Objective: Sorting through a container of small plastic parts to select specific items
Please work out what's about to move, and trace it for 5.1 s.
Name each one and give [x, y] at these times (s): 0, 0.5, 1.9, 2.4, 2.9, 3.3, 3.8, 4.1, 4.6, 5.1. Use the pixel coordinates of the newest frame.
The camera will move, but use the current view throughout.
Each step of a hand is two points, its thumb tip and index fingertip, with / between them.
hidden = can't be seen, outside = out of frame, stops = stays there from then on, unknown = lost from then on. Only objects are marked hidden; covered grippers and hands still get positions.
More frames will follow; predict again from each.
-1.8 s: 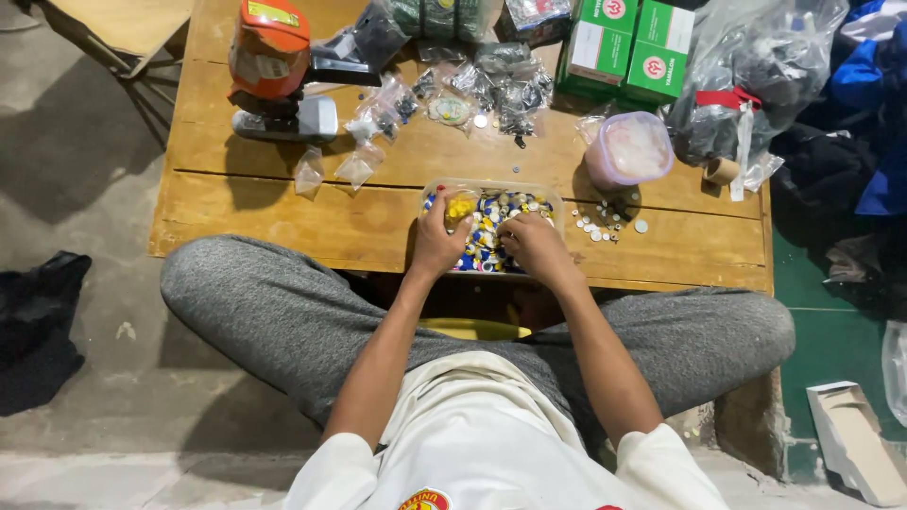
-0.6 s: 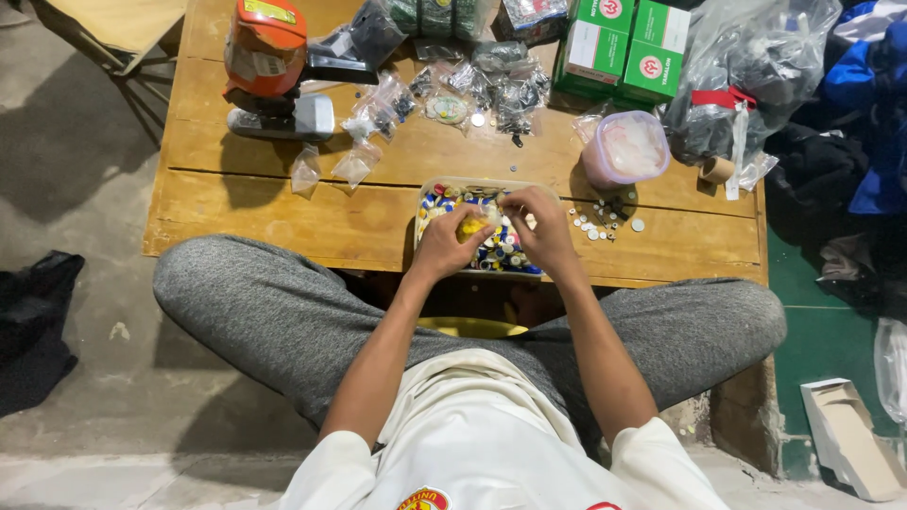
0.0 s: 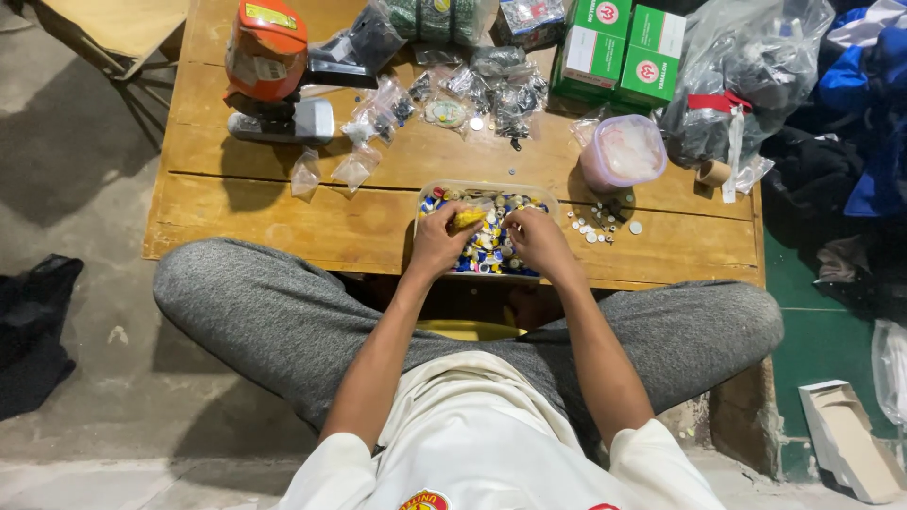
right hand: [510, 231]/[506, 226] [511, 217]/[506, 207] [445, 458]/[372, 429] [448, 418]/[384, 405] [536, 292]/[497, 300] [474, 490]/[416, 481] [469, 509]/[411, 500] [483, 225]/[487, 235] [481, 243]/[479, 226] [494, 228]/[487, 212]

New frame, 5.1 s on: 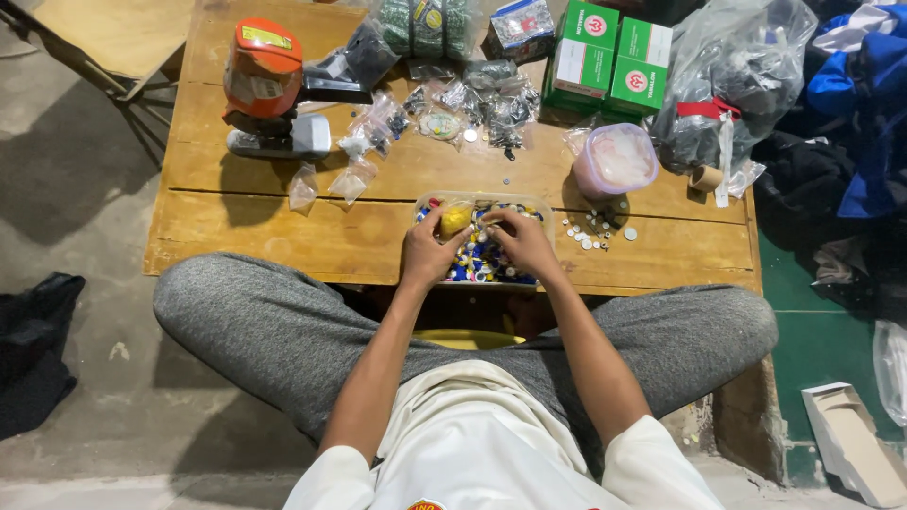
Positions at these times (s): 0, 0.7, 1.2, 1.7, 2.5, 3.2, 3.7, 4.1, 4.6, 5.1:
small clear bag of yellow buttons: [456, 217] [455, 220] [455, 222] [454, 224] [466, 232] [468, 228] [451, 218] [451, 220] [461, 228] [469, 235]
left hand: [473, 231]/[456, 216] [473, 226]/[457, 216] [473, 224]/[458, 219] [473, 226]/[460, 214] [487, 239]/[478, 225] [487, 241]/[473, 218] [467, 223]/[449, 212] [466, 222]/[452, 210] [480, 228]/[469, 221] [486, 247]/[479, 230]
right hand: [488, 234]/[481, 218] [507, 212]/[495, 202] [491, 233]/[489, 213] [487, 239]/[484, 216] [490, 226]/[490, 215] [503, 214]/[500, 207] [500, 229]/[493, 219] [480, 242]/[478, 234] [491, 221]/[488, 213] [488, 226]/[485, 222]

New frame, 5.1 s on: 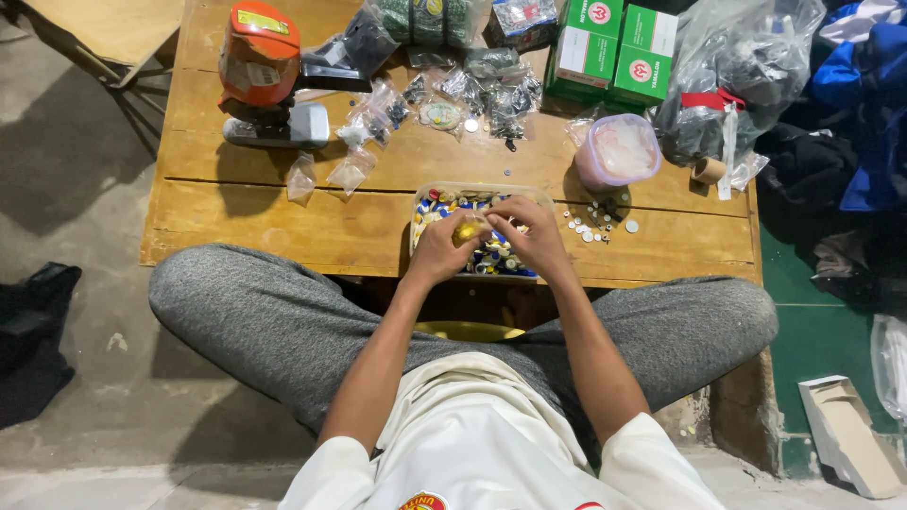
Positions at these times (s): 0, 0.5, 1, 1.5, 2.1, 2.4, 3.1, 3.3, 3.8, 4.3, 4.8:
left hand: [486, 239]/[479, 222] [486, 232]/[470, 209] [481, 227]/[464, 211] [475, 219]/[461, 207] [474, 219]/[461, 210] [475, 220]/[461, 212] [474, 220]/[463, 209] [475, 221]/[464, 208] [481, 222]/[467, 207] [481, 222]/[472, 211] [487, 228]/[477, 215]
right hand: [488, 217]/[486, 214] [488, 235]/[489, 209] [489, 229]/[486, 214] [507, 214]/[490, 198] [498, 220]/[493, 198] [495, 218]/[493, 197] [485, 225]/[483, 209] [487, 220]/[485, 212] [500, 207]/[496, 199] stops

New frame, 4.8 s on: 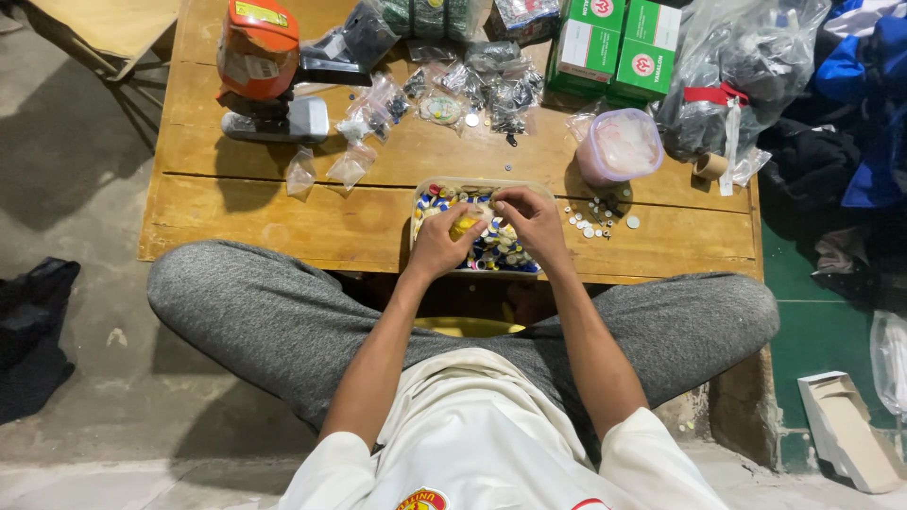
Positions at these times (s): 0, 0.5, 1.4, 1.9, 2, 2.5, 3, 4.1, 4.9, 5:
small clear bag of yellow buttons: [469, 221] [469, 225] [469, 213] [454, 208] stops
left hand: [488, 224]/[478, 210] [489, 235]/[487, 216] [488, 228]/[471, 206] [473, 213]/[454, 201] [467, 208]/[450, 200] [463, 203]/[448, 206] [466, 204]/[449, 204] [467, 207]/[450, 204] stops
right hand: [495, 205]/[495, 194] [481, 215]/[483, 204] [506, 198]/[499, 192] [507, 212]/[501, 205] [500, 215]/[495, 207] [488, 228]/[487, 220] [469, 233]/[468, 224] [475, 243]/[479, 237] [499, 204]/[494, 193] [498, 204]/[493, 193]

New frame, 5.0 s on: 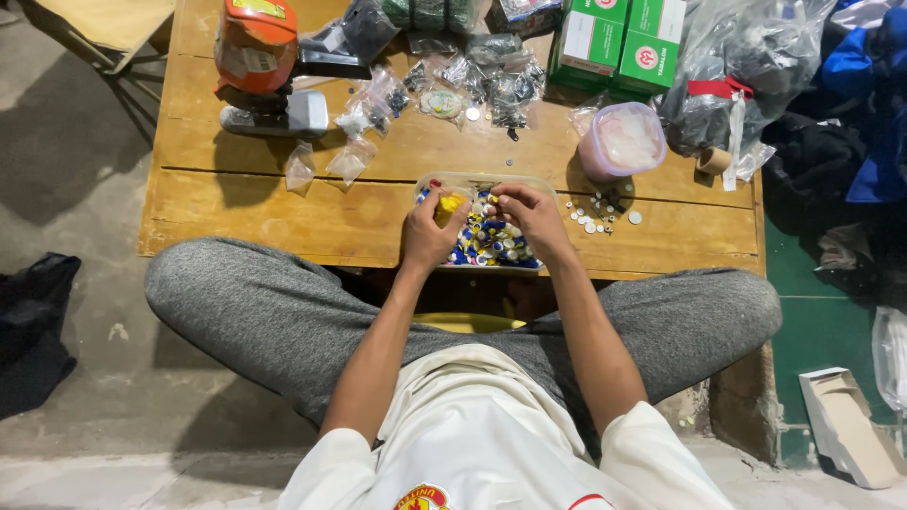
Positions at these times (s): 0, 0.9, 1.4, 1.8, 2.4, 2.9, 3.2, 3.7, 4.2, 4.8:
left hand: [470, 206]/[455, 198] [482, 214]/[476, 202] [479, 220]/[460, 188] [479, 217]/[459, 193] [477, 213]/[459, 204] [467, 209]/[454, 195] [467, 210]/[455, 196] [477, 206]/[463, 198] [478, 206]/[464, 204] [479, 208]/[465, 206]
right hand: [499, 199]/[494, 188] [493, 214]/[497, 195] [484, 226]/[475, 207] [501, 212]/[491, 194] [500, 211]/[487, 190] [497, 217]/[488, 199] [490, 213]/[484, 202] [499, 202]/[493, 195] [500, 202]/[495, 193] [489, 205]/[482, 198]

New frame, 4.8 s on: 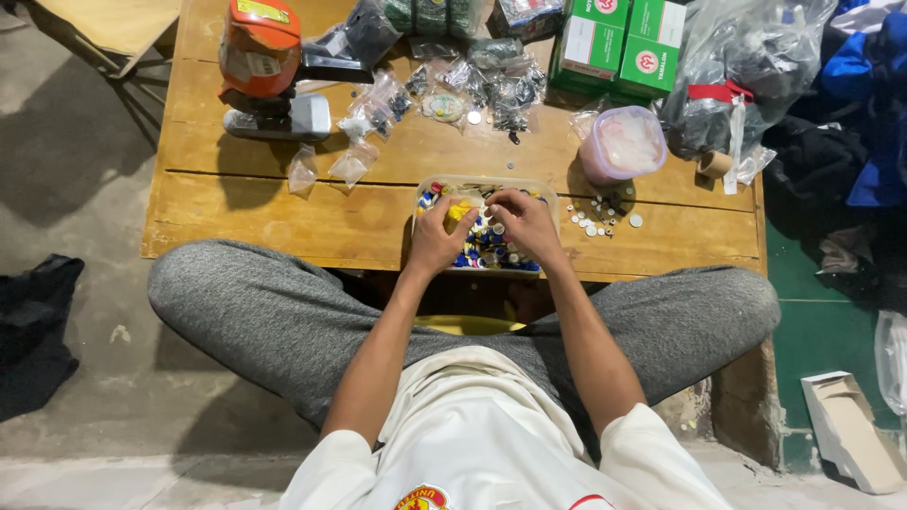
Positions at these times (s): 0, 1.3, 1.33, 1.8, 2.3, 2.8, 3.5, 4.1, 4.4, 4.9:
right hand: [491, 207]/[484, 200] [479, 228]/[475, 213] [484, 226]/[478, 211] [493, 216]/[488, 205] [494, 205]/[493, 193] [510, 190]/[505, 183] [500, 212]/[497, 190] [503, 216]/[491, 202] [504, 208]/[496, 195] [505, 207]/[497, 190]

